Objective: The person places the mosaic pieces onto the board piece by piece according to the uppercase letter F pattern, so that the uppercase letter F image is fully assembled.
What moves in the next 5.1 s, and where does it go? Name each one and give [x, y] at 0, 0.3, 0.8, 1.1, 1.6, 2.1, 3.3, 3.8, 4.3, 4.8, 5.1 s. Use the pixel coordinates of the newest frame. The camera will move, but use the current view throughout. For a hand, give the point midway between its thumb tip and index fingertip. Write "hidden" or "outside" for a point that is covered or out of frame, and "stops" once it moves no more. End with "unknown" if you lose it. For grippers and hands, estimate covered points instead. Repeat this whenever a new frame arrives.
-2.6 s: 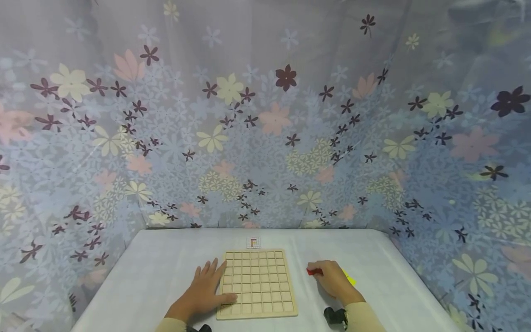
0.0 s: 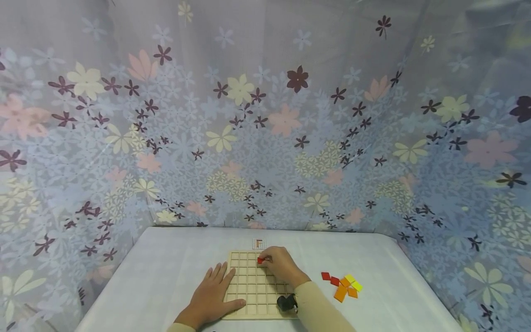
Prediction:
red square mosaic tile: [326, 276] [326, 276] [326, 276] [326, 276] [326, 276] [326, 276] [327, 276] [326, 276] [325, 276] [322, 272] [314, 266]
right hand: [266, 260] [262, 261] [259, 261] [258, 261] [269, 253] [309, 248] [330, 275] [332, 275] [331, 274] [328, 271] [320, 264]

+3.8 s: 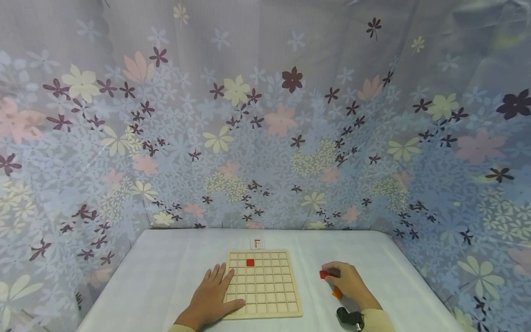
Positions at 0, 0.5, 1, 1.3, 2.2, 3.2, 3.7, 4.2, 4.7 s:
red square mosaic tile: [324, 274] [323, 273] [319, 270] [311, 264] [287, 257] [263, 262] stops
right hand: [330, 272] [329, 272] [325, 268] [317, 262] [292, 255] [269, 258] [265, 258] [264, 259] [274, 257]

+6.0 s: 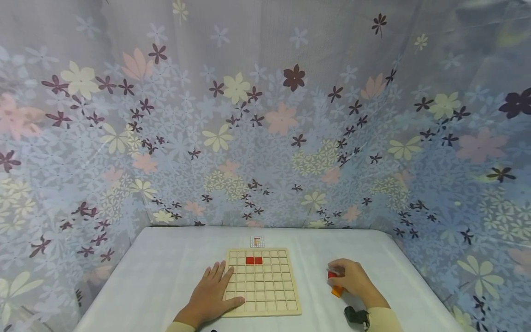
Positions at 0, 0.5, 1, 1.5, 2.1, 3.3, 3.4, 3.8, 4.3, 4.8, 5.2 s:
red square mosaic tile: [332, 275] [332, 276] [332, 276] [331, 276] [328, 273] [289, 261] [285, 260] [274, 259] [267, 260] stops
right hand: [334, 272] [334, 276] [336, 276] [336, 276] [333, 273] [293, 260] [290, 259] [280, 258] [272, 259] stops

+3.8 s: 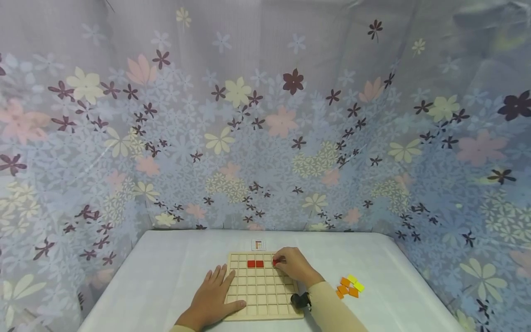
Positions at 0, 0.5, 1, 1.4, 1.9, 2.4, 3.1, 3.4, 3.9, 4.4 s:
right hand: [281, 261] [273, 261] [273, 262] [274, 262] [274, 262] [283, 264] [323, 269] [344, 279] [343, 292] [341, 292]

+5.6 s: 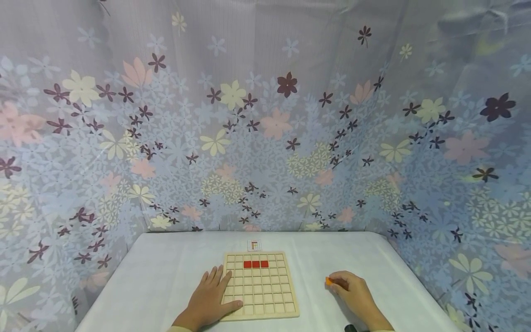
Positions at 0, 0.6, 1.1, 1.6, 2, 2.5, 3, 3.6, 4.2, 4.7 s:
orange square mosaic tile: [329, 281] [320, 276] [294, 275] [270, 276] [257, 273] [249, 272] stops
right hand: [336, 281] [326, 275] [301, 273] [277, 274] [264, 271] [255, 269] [253, 270] [278, 265] [322, 271] [342, 279]

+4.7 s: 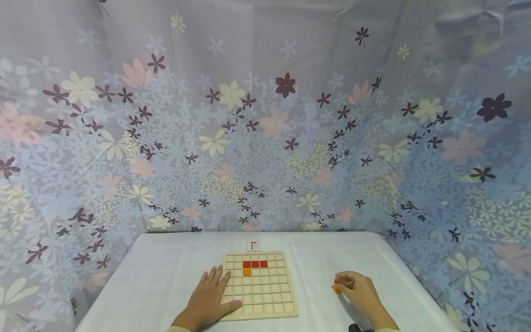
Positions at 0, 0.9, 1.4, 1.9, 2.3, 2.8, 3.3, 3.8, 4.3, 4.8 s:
orange square mosaic tile: [336, 289] [334, 288] [333, 287] [329, 286] [327, 285] [325, 284] [325, 283] [322, 282] stops
right hand: [341, 279] [340, 288] [339, 284] [336, 283] [334, 283] [333, 282] [333, 282] [330, 281] stops

